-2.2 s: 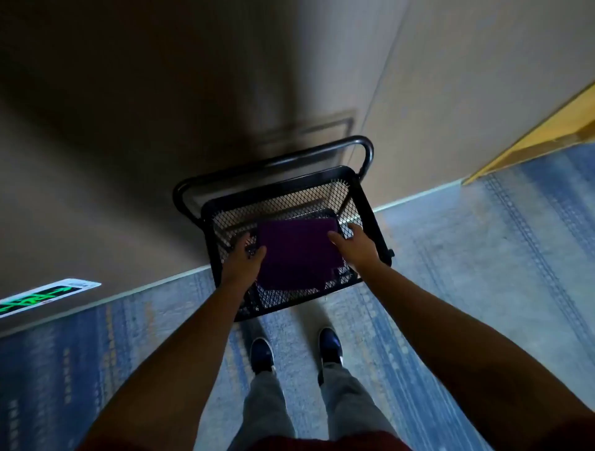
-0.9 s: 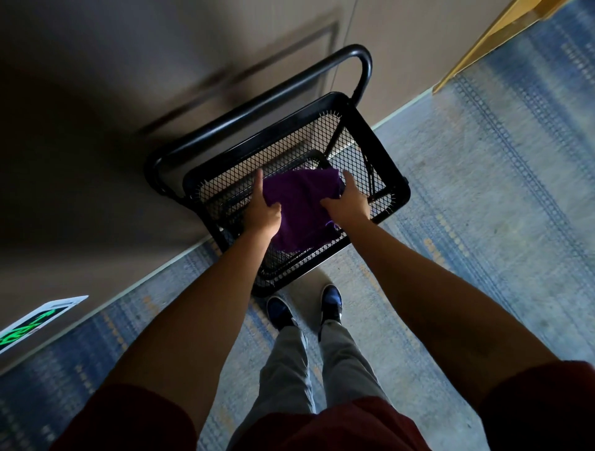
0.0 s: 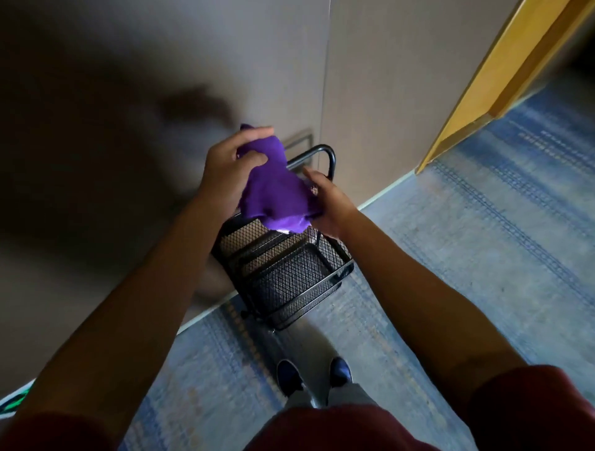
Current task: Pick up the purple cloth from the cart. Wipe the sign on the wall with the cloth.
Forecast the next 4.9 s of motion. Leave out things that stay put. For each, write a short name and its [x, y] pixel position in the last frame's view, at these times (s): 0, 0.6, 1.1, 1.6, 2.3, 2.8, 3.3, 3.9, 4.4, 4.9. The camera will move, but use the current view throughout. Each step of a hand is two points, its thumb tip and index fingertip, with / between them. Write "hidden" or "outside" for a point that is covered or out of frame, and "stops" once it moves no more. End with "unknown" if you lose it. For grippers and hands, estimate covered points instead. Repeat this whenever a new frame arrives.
purple cloth: [276, 186] [248, 166] [35, 325] outside outside outside outside [50, 438] [35, 446] outside
left hand: [262, 162]/[273, 133] [199, 135]/[194, 102] outside outside outside outside outside/[6, 405] [39, 433]/[51, 418] [26, 439]/[31, 419] outside/[1, 436]
right hand: [300, 173]/[291, 174] [273, 137]/[261, 94] [92, 241]/[96, 214] outside outside outside/[17, 361] [15, 419]/[23, 407] [71, 429]/[75, 424] [47, 440]/[59, 426] [44, 442]/[62, 426]

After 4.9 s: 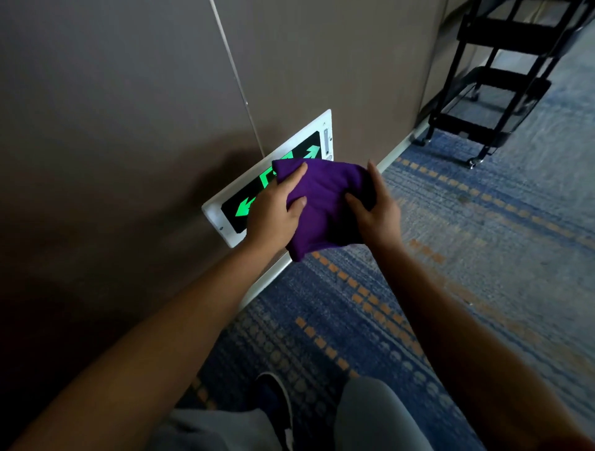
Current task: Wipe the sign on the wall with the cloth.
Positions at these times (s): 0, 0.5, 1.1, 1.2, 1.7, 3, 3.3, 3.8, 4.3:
purple cloth: [324, 205] [321, 202] [271, 206] [272, 204] [274, 183] [261, 172] [276, 170] [297, 160] [285, 154]
left hand: [305, 198]/[303, 163] [300, 184]/[303, 152] [267, 205]/[282, 167] [266, 205]/[288, 170] [211, 191]/[208, 153] [192, 187]/[200, 155] [210, 214]/[208, 190] [244, 153]/[253, 114] [242, 154]/[254, 118]
right hand: [347, 197]/[371, 164] [339, 183]/[332, 180] [266, 221]/[276, 187] [261, 218]/[275, 184] [272, 191]/[280, 186] [257, 175]/[264, 168] [279, 173]/[285, 164] [299, 161]/[306, 151] [278, 152]/[296, 141]

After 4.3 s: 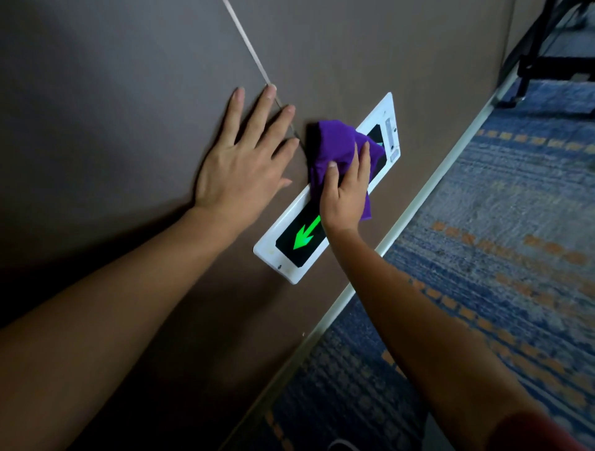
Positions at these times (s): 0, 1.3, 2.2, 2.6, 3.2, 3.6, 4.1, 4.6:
purple cloth: [342, 163] [299, 244] [299, 240] [309, 217] [286, 263] [299, 237] [318, 244] [299, 276]
left hand: [291, 177]/[297, 129] [273, 169]/[277, 120] [279, 168]/[279, 125] [277, 163]/[279, 123] [280, 168]/[283, 129] [278, 163]/[278, 125] [284, 177]/[286, 133] [285, 177]/[285, 132]
right hand: [333, 163]/[353, 143] [281, 246]/[307, 220] [281, 241]/[308, 215] [306, 188]/[312, 183] [261, 250]/[291, 226] [270, 209]/[309, 195] [309, 212]/[335, 205] [289, 247]/[318, 239]

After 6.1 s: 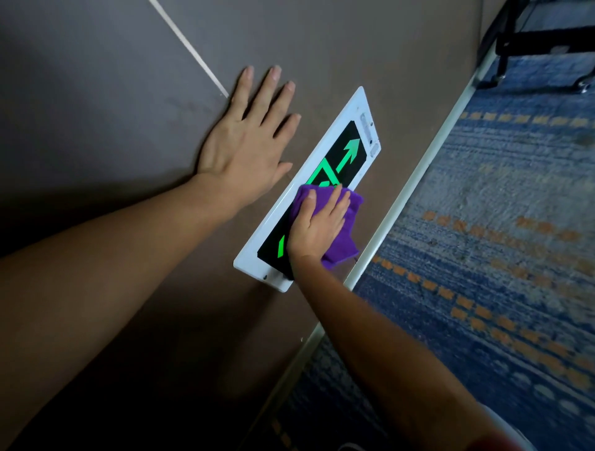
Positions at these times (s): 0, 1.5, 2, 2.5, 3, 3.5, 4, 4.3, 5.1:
purple cloth: [327, 223] [368, 163] [358, 127] [324, 204] [285, 253] [360, 146] [356, 198] [329, 235] [342, 240]
left hand: [295, 161]/[301, 103] [285, 133]/[296, 92] [284, 135]/[297, 93] [288, 138]/[296, 95] [289, 138]/[297, 101] [294, 139]/[302, 94] [294, 141]/[303, 96] [295, 143]/[303, 106] [321, 207]/[309, 200]
right hand: [313, 195]/[338, 190] [365, 129]/[377, 124] [346, 101]/[364, 87] [307, 180]/[331, 163] [264, 234]/[292, 213] [355, 113]/[373, 112] [367, 167]/[373, 169] [328, 206]/[343, 201] [362, 189]/[347, 175]

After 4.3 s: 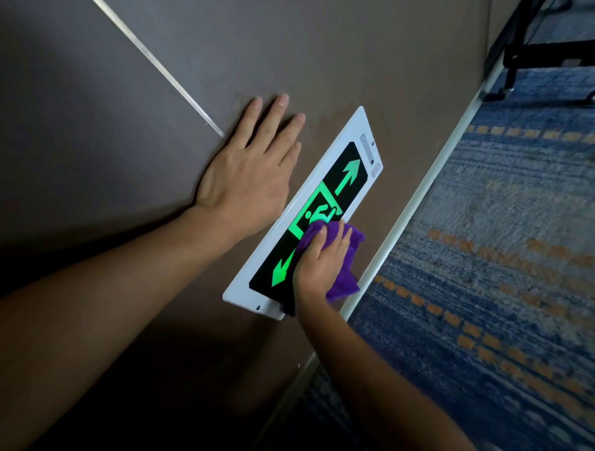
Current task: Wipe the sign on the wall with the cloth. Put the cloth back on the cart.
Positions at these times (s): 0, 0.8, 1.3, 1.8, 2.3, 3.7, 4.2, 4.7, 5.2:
purple cloth: [327, 260] [338, 279] [352, 312] hidden hidden hidden hidden outside outside
left hand: [288, 171]/[298, 131] [314, 248]/[303, 235] [323, 266]/[332, 246] unknown
right hand: [326, 230]/[342, 223] [360, 225]/[344, 208] [375, 262]/[362, 219] unknown

